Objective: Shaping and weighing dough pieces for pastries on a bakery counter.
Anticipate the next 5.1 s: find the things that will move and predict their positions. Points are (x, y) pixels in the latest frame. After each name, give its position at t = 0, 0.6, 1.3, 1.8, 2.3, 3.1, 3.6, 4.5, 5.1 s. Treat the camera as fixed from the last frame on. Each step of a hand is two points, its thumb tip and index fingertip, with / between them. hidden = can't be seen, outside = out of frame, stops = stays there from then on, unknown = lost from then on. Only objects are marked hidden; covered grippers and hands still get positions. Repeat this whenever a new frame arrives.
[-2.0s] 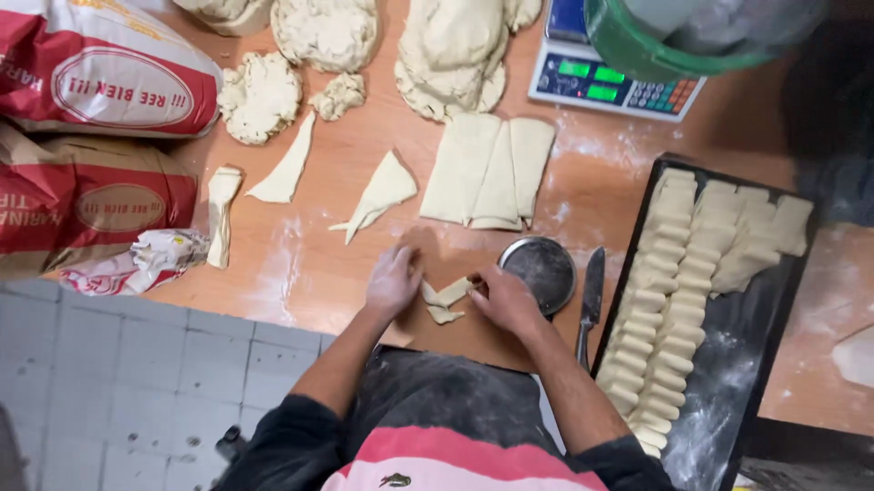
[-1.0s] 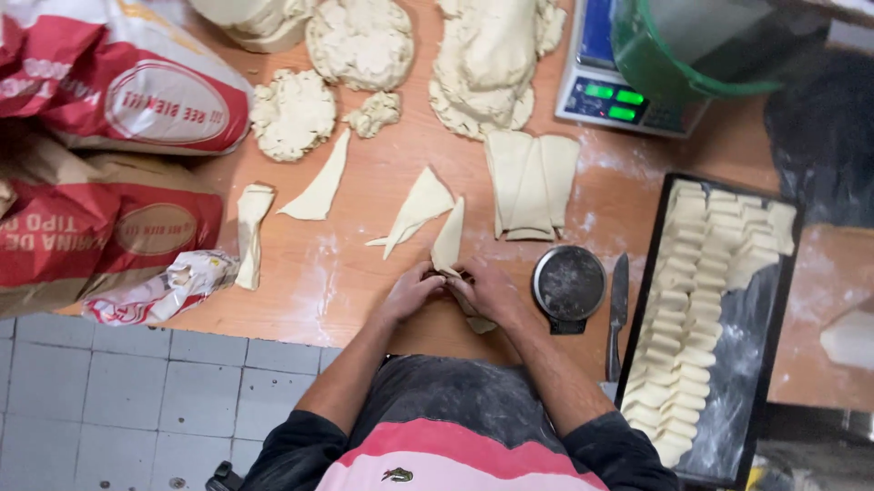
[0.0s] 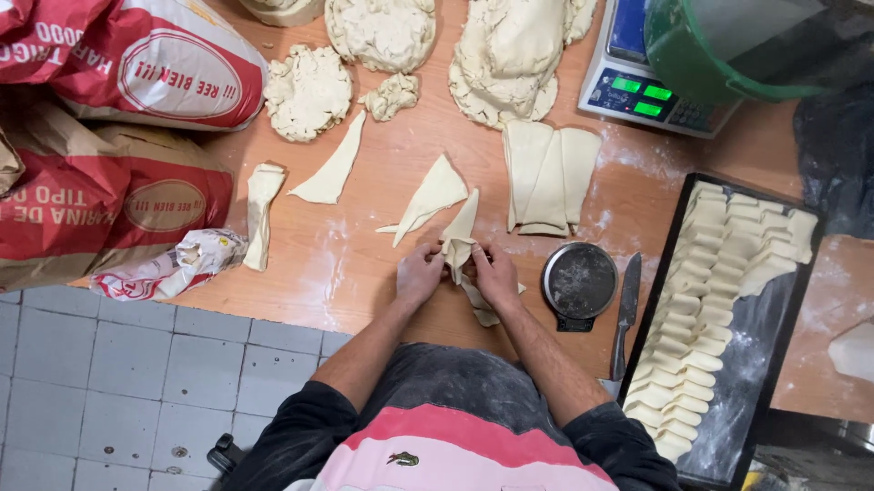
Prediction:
dough triangle: (459, 243) (505, 229) (537, 331) (605, 303) (588, 283) (578, 281) stops
dough triangle: (462, 224) (441, 250) stops
small dough scrap: (486, 318) (486, 318) (486, 318) (486, 318) (486, 318) (492, 329) (515, 361) (508, 343) (521, 331)
left hand: (443, 256)/(443, 250) (427, 275)/(408, 251) (552, 304)/(530, 308) (579, 258)/(556, 256) (489, 276)/(480, 267) (489, 341)/(486, 335) (514, 364)/(508, 356) (528, 356)/(520, 348) (543, 342)/(539, 333)
right hand: (472, 247)/(468, 250) (525, 221)/(522, 223) (535, 331)/(522, 334) (665, 338)/(661, 341) (619, 297)/(628, 292) (538, 387)/(541, 380) (535, 399)/(538, 369) (582, 318)/(587, 298) (579, 363)/(580, 354)

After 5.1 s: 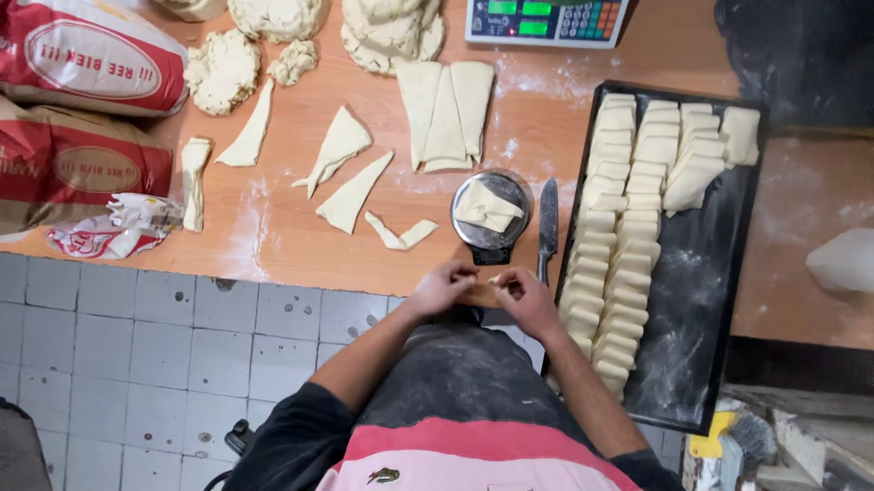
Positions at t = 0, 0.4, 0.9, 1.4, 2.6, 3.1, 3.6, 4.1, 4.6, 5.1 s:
dough triangle: (486, 207) (486, 207) (486, 207) (486, 207) (504, 217) (499, 228) (555, 235) (683, 249) (675, 202) (675, 202)
small dough scrap: (468, 281) (470, 308) (478, 302) (438, 279) hidden (432, 288) stops
left hand: (468, 278)/(469, 272) (468, 310)/(467, 309) (472, 306)/(470, 302) (443, 277)/(442, 271) (473, 236)/(484, 200) (471, 200)/(480, 178) (557, 210)/(549, 224) (690, 234)/(688, 206) (629, 200)/(639, 181) (398, 92)/(400, 75)
right hand: (499, 291)/(503, 284) (470, 311)/(478, 306) (477, 308)/(482, 296) (503, 276)/(500, 265) (540, 248)/(547, 249) (533, 266)/(540, 259) (542, 236)/(553, 225) (691, 265)/(686, 268) (670, 228)/(687, 223) (559, 218)/(569, 206)

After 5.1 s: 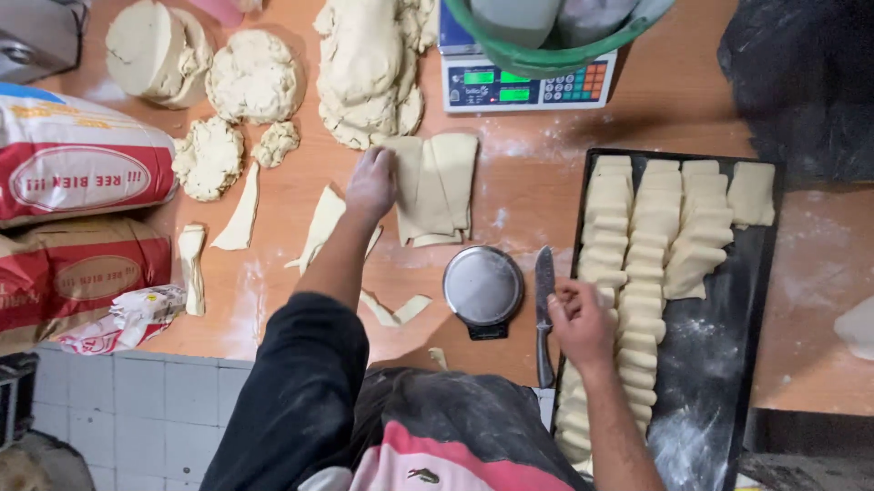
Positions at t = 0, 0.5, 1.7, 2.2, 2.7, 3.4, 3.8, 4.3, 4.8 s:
dough triangle: (407, 177) (406, 194) (429, 345) (488, 300) (460, 285) (459, 292) stops
kitchen knife: (544, 314) (544, 314) (544, 314) (544, 314) (544, 314) (544, 314) (534, 313) (535, 317) (442, 317)
small dough scrap: (437, 357) (437, 357) (437, 357) (437, 357) (437, 357) (424, 357) (408, 340) stops
left hand: (391, 172)/(392, 154) (407, 164)/(412, 156) (445, 293)/(446, 299) (460, 255)/(451, 250) (387, 300)/(384, 287) (415, 363)/(414, 351) (409, 346)/(401, 335) (407, 351)/(407, 337) (432, 311)/(450, 276)
right hand: (554, 302)/(564, 289) (470, 342)/(482, 328) (424, 335)/(433, 325) (543, 334)/(555, 346) (499, 299)/(513, 289) (455, 421)/(466, 408) (509, 374)/(528, 351) (523, 331)/(538, 323) (439, 330)/(455, 328)

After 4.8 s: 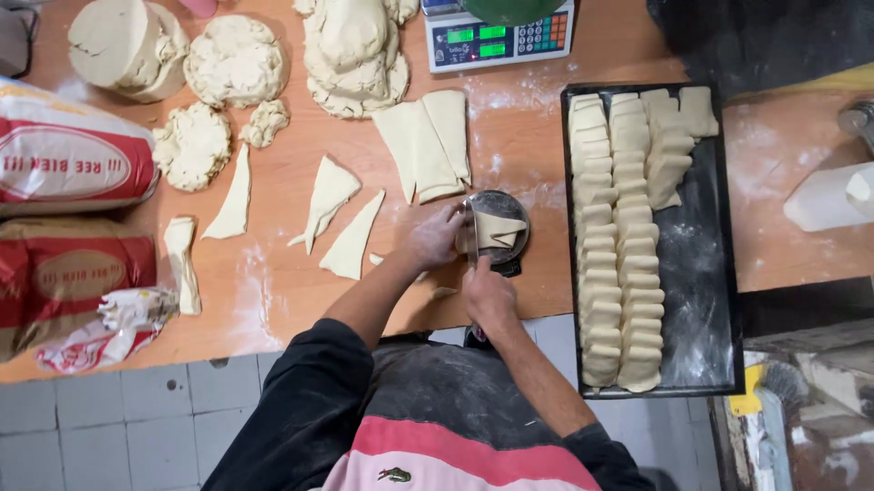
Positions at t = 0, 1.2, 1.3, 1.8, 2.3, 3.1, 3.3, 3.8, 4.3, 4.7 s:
kitchen knife: (472, 254) (464, 234) (491, 239) (549, 247) (579, 246) stops
small dough trimming: hidden (417, 245) (415, 258) (452, 277) (492, 297) (435, 304) (424, 296) hidden hidden hidden
left hand: (459, 253)/(471, 216) (415, 233)/(418, 246) (413, 248)/(419, 259) (446, 282)/(448, 277) (495, 299)/(494, 304) (445, 304)/(436, 291) (430, 295)/(417, 281) (446, 291)/(441, 282) (457, 286)/(442, 270) (492, 251)/(494, 218)
right hand: (470, 268)/(483, 267) (466, 264)/(479, 264) (488, 260)/(502, 257) (536, 284)/(551, 261) (506, 305)/(502, 293) (489, 241)/(483, 235) (516, 288)/(510, 283) (546, 271)/(540, 265) (542, 248)/(539, 236) (526, 231)/(531, 219)

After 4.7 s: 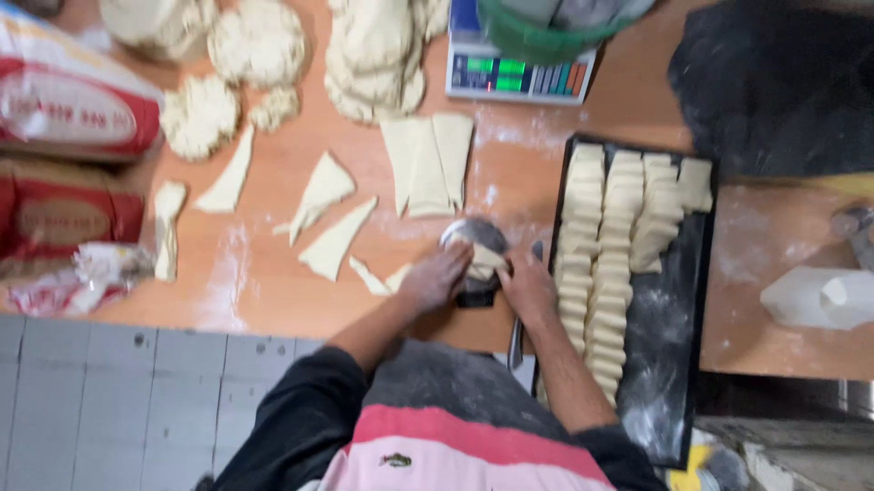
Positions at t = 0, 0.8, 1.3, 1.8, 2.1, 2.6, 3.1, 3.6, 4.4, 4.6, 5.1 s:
dough triangle: (336, 241) (336, 241) (336, 241) (336, 241) (336, 241) (336, 241) (336, 241) (328, 263) (436, 326) (455, 293) (459, 265)
dough triangle: (483, 261) (487, 276) (539, 271) (661, 268) (663, 279) (649, 257) stops
left hand: (464, 282)/(470, 251) (465, 268)/(464, 249) (544, 261)/(527, 267) (658, 251)/(661, 233) (661, 270)/(676, 257) (505, 289)/(506, 280) (353, 330)/(352, 323) (292, 350)/(293, 344) (432, 286)/(424, 298) (434, 256)/(425, 260) (441, 249)/(425, 242)
right hand: (500, 269)/(507, 258) (525, 297)/(527, 291) (534, 277)/(540, 265) (670, 284)/(685, 277) (661, 301)/(687, 297) (654, 246)/(663, 237) (368, 266)/(369, 256) (334, 265)/(340, 252) (433, 322)/(433, 332) (484, 312)/(488, 324) (481, 279)/(485, 291)

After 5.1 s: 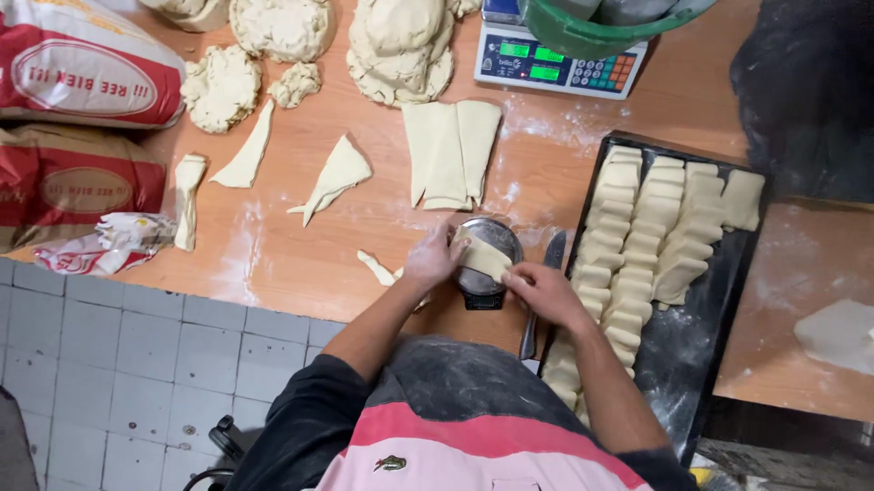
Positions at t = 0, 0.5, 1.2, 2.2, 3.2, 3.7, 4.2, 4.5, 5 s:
dough triangle: (482, 256) (476, 238) (476, 238) (476, 238) (476, 238) (476, 238) (476, 238) (461, 239) (457, 251)
small dough trimming: hidden hidden (407, 289) (457, 303) (456, 338) (454, 338) hidden hidden hidden
left hand: (466, 240)/(450, 231) (412, 303)/(411, 284) (412, 291)/(407, 285) (454, 300)/(456, 294) (449, 333)/(448, 328) (452, 329)/(452, 335) (431, 307)/(429, 292) (412, 293)/(415, 277) (436, 299)/(446, 255)
right hand: (505, 276)/(507, 287) (492, 342)/(507, 342) (471, 382)/(480, 378) (467, 312)/(464, 297) (455, 351)/(454, 332) (458, 345)/(456, 336) (464, 279)/(468, 265) (462, 255)/(464, 248) (458, 280)/(456, 261)

